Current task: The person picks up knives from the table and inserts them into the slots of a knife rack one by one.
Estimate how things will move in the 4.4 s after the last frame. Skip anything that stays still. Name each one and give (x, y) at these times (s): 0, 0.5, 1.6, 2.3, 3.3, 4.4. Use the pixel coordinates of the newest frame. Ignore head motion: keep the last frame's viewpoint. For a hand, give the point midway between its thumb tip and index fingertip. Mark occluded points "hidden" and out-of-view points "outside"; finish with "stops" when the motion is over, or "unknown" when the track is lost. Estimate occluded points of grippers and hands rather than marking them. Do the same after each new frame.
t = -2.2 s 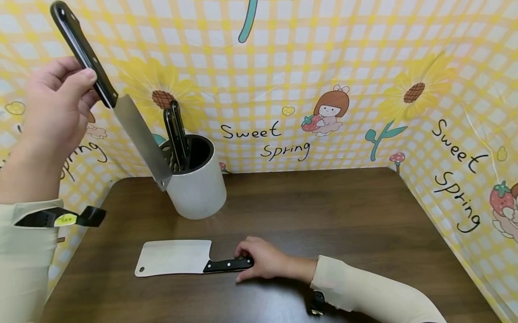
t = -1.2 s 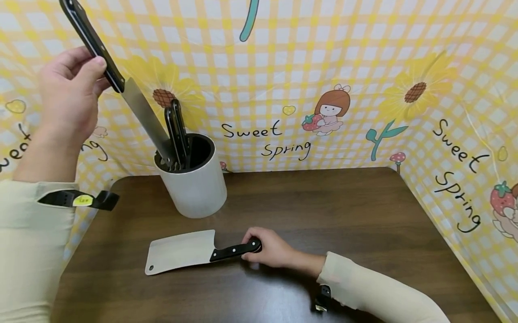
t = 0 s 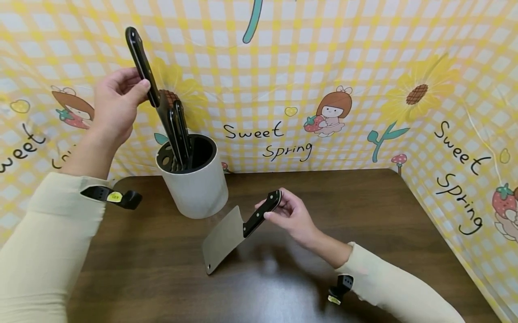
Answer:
steel cleaver with black handle: (158, 104) (162, 113) (168, 124) (172, 131) stops
steel cleaver with black handle: (238, 230) (250, 219) (284, 204) (302, 183) (287, 160) (267, 156)
left hand: (143, 79) (154, 96) (162, 123) (166, 135) (178, 111) (256, 134)
right hand: (256, 208) (269, 195) (298, 174) (314, 152) (287, 127) (259, 122)

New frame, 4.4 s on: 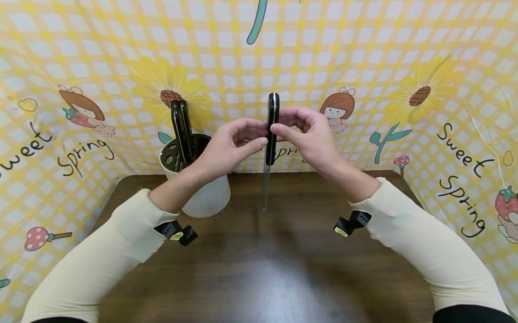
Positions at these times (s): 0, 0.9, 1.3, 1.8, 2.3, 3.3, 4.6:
steel cleaver with black handle: (270, 156) (258, 165) (229, 167) (180, 164) (141, 119) (136, 93) (165, 126)
left hand: (259, 135) (251, 141) (223, 141) (162, 132) (113, 85) (112, 55) (153, 111)
right hand: (262, 122) (260, 118) (246, 124) (224, 136) (212, 148) (208, 153) (209, 153)

